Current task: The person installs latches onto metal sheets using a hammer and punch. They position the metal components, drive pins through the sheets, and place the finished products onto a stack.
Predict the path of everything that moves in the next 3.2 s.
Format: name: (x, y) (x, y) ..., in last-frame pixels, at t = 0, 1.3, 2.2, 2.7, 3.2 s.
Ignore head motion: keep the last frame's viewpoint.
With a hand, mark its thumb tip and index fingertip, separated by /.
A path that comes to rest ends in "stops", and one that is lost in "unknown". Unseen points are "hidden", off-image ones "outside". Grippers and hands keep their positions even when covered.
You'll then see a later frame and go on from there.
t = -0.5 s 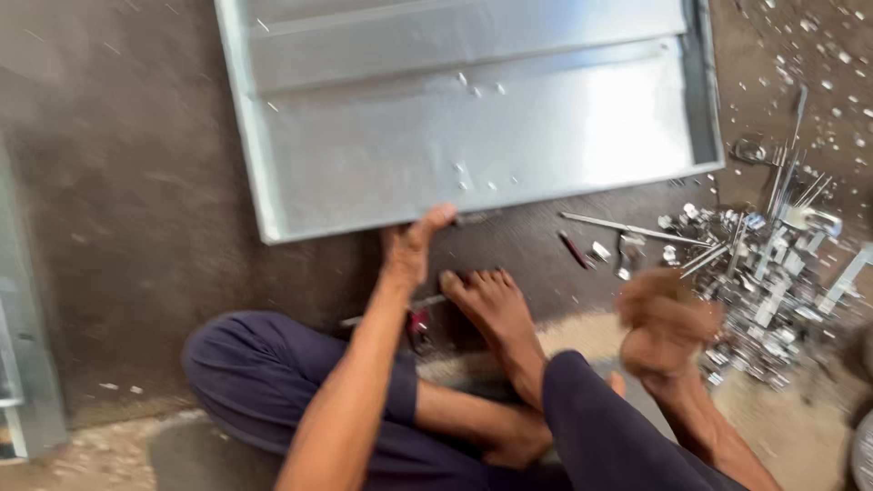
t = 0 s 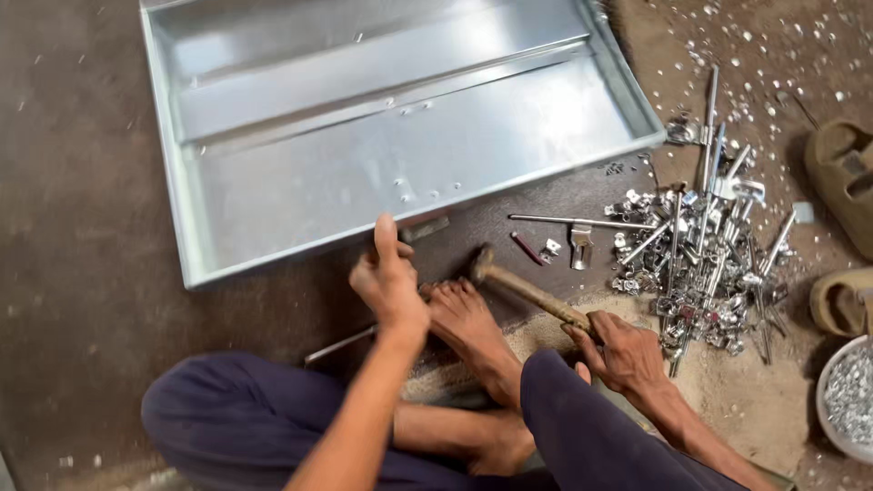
small shiny latch plate: (551, 248) (497, 246) (483, 267) (480, 278) (488, 255)
left hand: (388, 230)/(402, 261) (490, 252)/(494, 250) (472, 269)/(474, 257) (465, 284)/(470, 278) (410, 217)/(406, 191)
right hand: (578, 343)/(591, 331) (510, 259)/(513, 249) (498, 269)/(489, 256) (493, 283)/(486, 274) (509, 253)/(501, 237)

